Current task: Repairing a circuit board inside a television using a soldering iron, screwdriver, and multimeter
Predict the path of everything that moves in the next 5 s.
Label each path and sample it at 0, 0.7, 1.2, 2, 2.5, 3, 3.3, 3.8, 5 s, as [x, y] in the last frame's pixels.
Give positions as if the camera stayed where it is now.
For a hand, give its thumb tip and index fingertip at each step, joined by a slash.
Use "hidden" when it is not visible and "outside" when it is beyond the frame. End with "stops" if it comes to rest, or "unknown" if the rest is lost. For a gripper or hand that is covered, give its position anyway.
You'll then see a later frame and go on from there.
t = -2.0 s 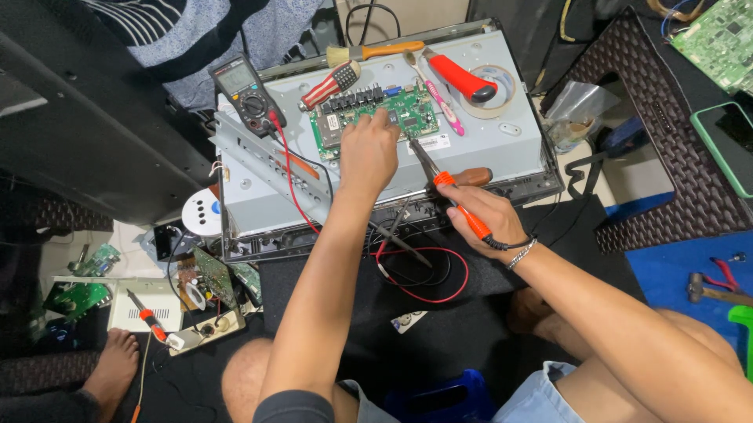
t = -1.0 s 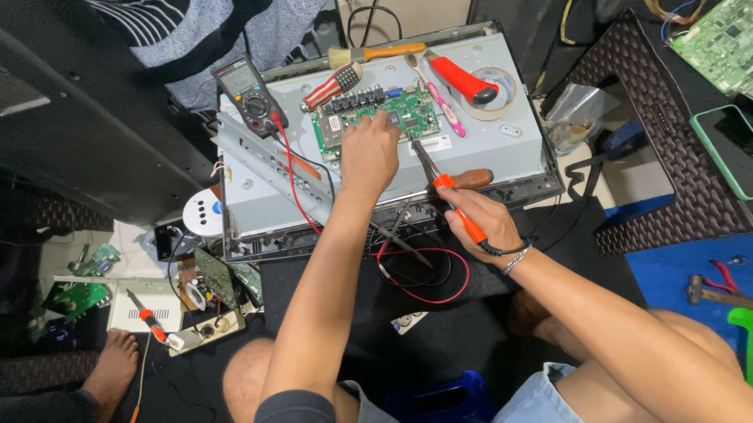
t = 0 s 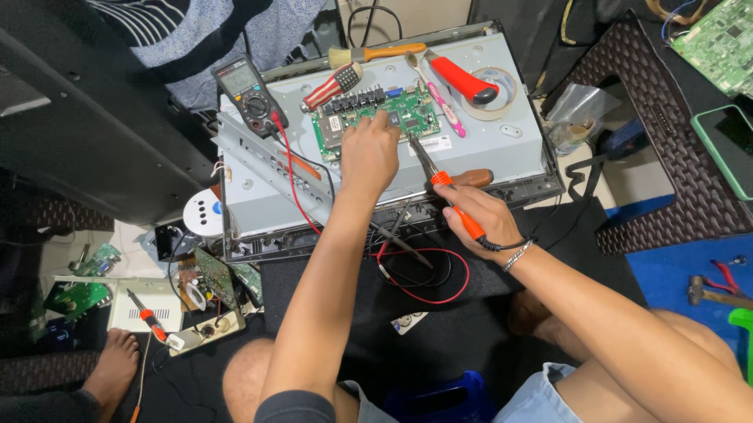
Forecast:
left hand: [390, 136]/[393, 141] [389, 134]/[374, 117] [389, 137]/[376, 123] stops
right hand: [444, 208]/[433, 190] [440, 214]/[430, 194] [436, 218]/[426, 197] [432, 215]/[423, 193] [432, 216]/[423, 194] [431, 218]/[421, 197] [428, 217]/[418, 196] [432, 218]/[424, 198] [433, 220]/[423, 201]

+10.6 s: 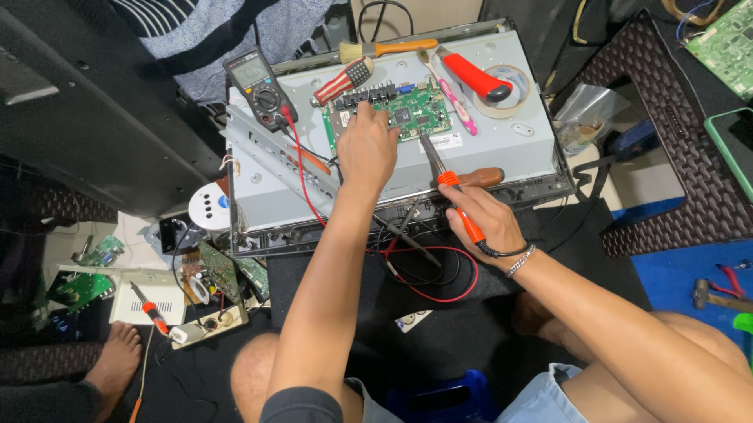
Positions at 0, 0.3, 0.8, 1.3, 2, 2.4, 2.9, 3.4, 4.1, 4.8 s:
orange-handled soldering iron: [448, 181] [448, 182] [449, 179] [452, 177] [683, 75] [566, 155] [531, 163] [533, 166] [546, 172] [539, 178]
left hand: [397, 134]/[384, 119] [397, 134]/[385, 119] [397, 134]/[384, 118] [397, 133]/[385, 117] [398, 130]/[387, 117] [471, 170]/[464, 155] [484, 176]/[485, 150] stops
right hand: [447, 210]/[438, 189] [447, 210]/[436, 191] [450, 205]/[439, 188] [450, 204]/[439, 186] [692, 93]/[709, 91] [586, 156]/[576, 156] [551, 174]/[526, 173] [533, 177]/[550, 168] [553, 186]/[553, 190] [544, 195]/[546, 194]

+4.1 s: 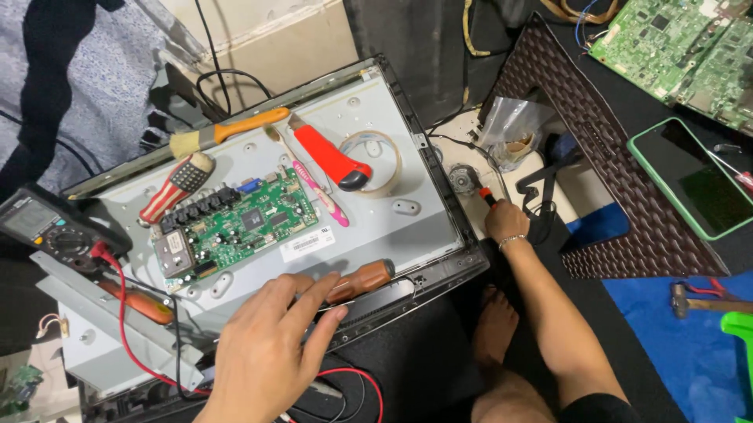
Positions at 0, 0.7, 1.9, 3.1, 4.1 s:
red utility knife: [328, 155] [328, 155] [328, 155] [328, 155] [321, 179]
left hand: [341, 309]/[335, 273] [342, 308]/[337, 272] [311, 272]/[308, 251] [245, 247]/[225, 222] [275, 249]/[242, 205]
right hand: [496, 210]/[499, 211] [490, 219]/[493, 215] [526, 193]/[529, 183] [315, 192]/[307, 171] [326, 161]/[332, 152]

